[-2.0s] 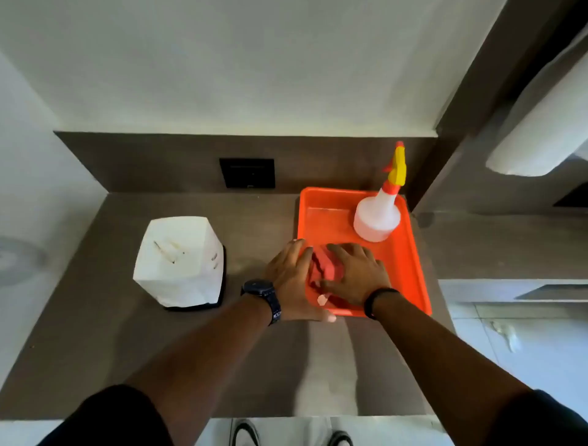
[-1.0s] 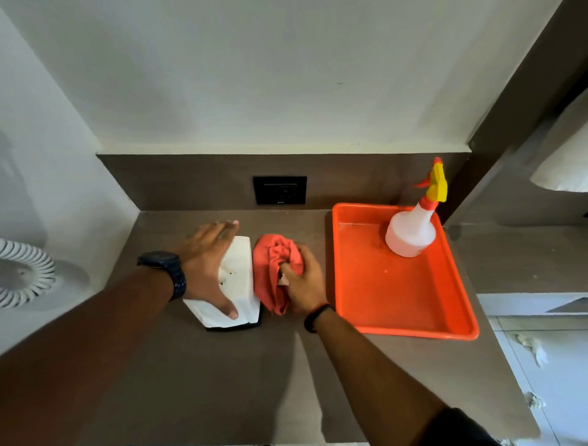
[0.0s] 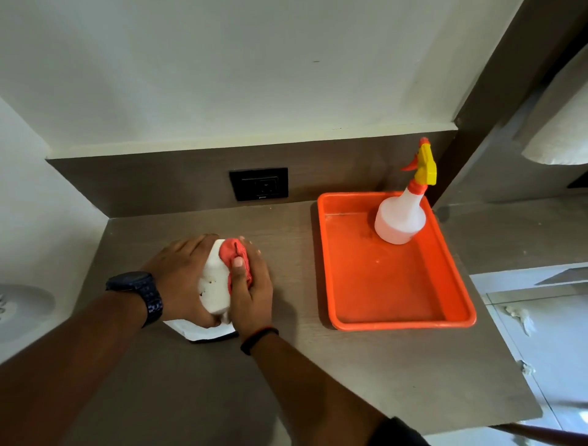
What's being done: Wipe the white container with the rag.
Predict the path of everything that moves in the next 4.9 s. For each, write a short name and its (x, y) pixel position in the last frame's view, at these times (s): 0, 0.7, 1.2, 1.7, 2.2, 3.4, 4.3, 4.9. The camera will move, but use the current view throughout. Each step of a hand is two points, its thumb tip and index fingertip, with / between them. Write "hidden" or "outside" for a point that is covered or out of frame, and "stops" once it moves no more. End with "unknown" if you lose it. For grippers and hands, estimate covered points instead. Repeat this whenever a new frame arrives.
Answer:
red cloth rag: (234, 257) (240, 255) (241, 251) (238, 247) (240, 248) (241, 277) (176, 257) (197, 258)
left hand: (223, 323)/(222, 241) (220, 324)/(217, 238) (221, 324)/(218, 236) (221, 325)/(220, 238) (221, 323)/(218, 236) (225, 319)/(219, 233) (201, 323)/(154, 218) (205, 320)/(147, 218)
right hand: (237, 256)/(238, 235) (243, 252)/(238, 248) (243, 245)/(237, 243) (241, 239)/(231, 241) (241, 239)/(233, 240) (243, 268)/(236, 262) (170, 247)/(177, 239) (186, 263)/(192, 243)

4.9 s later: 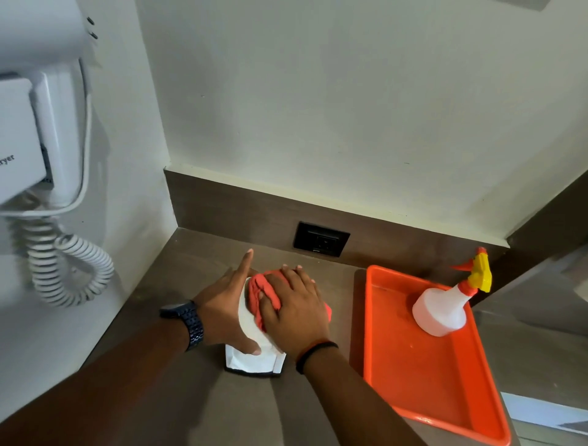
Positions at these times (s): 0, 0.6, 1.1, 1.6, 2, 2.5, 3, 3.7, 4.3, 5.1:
red cloth rag: (269, 292) (269, 289) (270, 293) (275, 291) (276, 304) (272, 304) (302, 309) (296, 325) (299, 307) (299, 287)
left hand: (260, 353)/(247, 247) (262, 352)/(250, 250) (264, 349)/(270, 277) (266, 351)/(270, 282) (265, 352)/(269, 278) (265, 354)/(269, 278) (261, 351)/(261, 272) (275, 356)/(278, 270) (276, 352)/(280, 274) (272, 355)/(278, 274)
right hand: (263, 294)/(266, 277) (267, 289)/(267, 277) (268, 297)/(268, 282) (275, 293)/(274, 278) (272, 317)/(269, 300) (261, 311)/(261, 300) (301, 301)/(293, 298) (297, 315)/(297, 305) (298, 292)/(291, 289) (298, 277)/(288, 286)

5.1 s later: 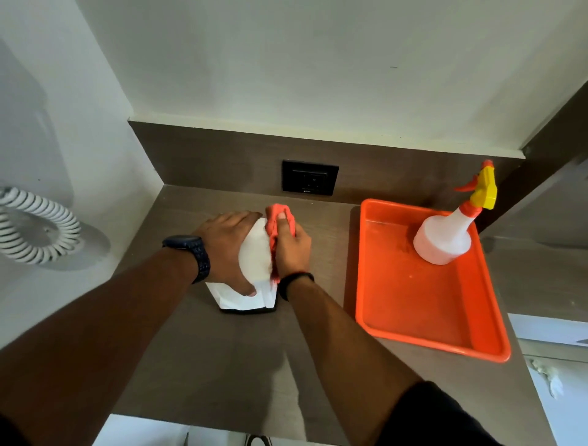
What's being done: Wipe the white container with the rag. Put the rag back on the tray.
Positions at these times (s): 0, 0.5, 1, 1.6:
red cloth rag: (279, 226) (278, 225) (306, 250) (386, 283)
left hand: (256, 293)/(259, 216) (257, 292)/(259, 218) (264, 300)/(260, 209) (392, 331)/(376, 242)
right hand: (278, 215)/(267, 226) (279, 215)/(268, 223) (321, 221)/(309, 224) (388, 270)/(389, 263)

